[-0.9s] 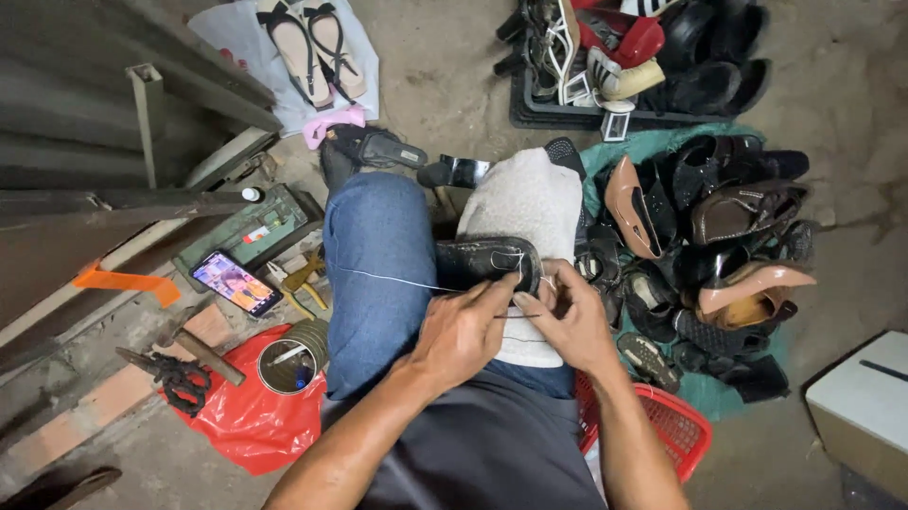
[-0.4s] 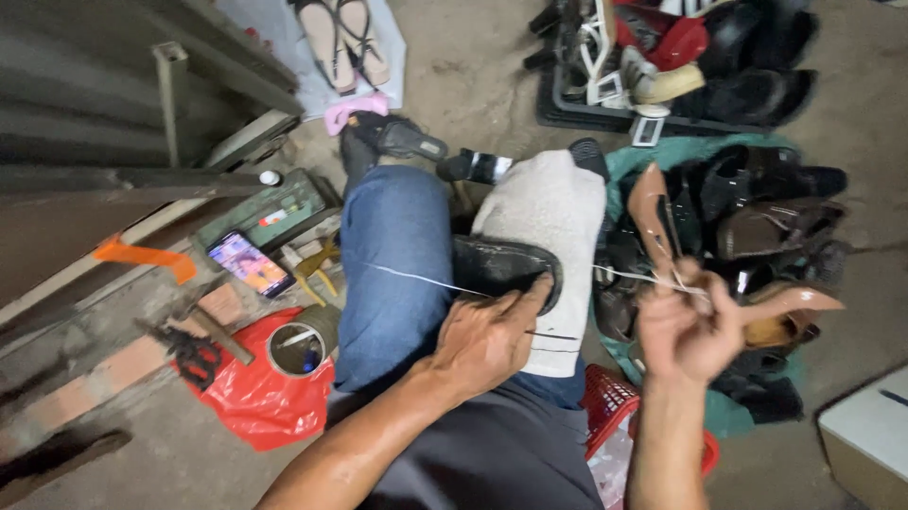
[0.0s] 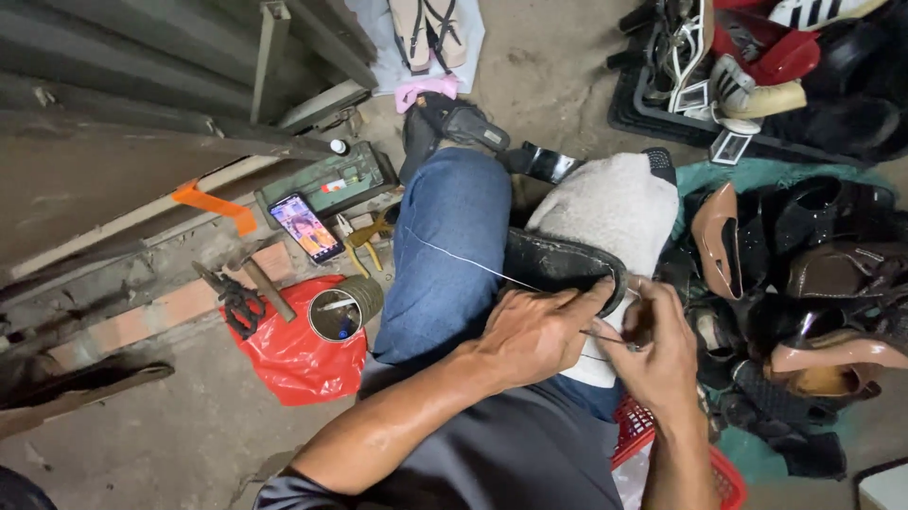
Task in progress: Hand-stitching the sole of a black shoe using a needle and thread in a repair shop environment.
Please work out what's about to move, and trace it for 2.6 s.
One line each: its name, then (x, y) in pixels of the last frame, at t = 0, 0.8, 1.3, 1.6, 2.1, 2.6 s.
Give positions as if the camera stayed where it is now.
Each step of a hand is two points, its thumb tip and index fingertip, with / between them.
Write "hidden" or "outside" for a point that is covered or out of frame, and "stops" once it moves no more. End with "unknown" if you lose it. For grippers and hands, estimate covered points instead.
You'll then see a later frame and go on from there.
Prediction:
black shoe: (567, 266) (615, 304) (619, 300) (630, 300) (632, 301) (617, 304)
white thread: (499, 275) (501, 257) (536, 261) (543, 259) (540, 260) (532, 267)
left hand: (579, 324)/(610, 277) (544, 307)/(571, 272) (587, 311)/(616, 289) (604, 303)/(640, 286) (604, 306)/(643, 292) (586, 306)/(620, 297)
right hand: (594, 324)/(629, 282) (674, 317)/(670, 330) (648, 293)/(634, 298) (653, 288)/(639, 290) (643, 296)/(633, 300) (638, 300)/(631, 308)

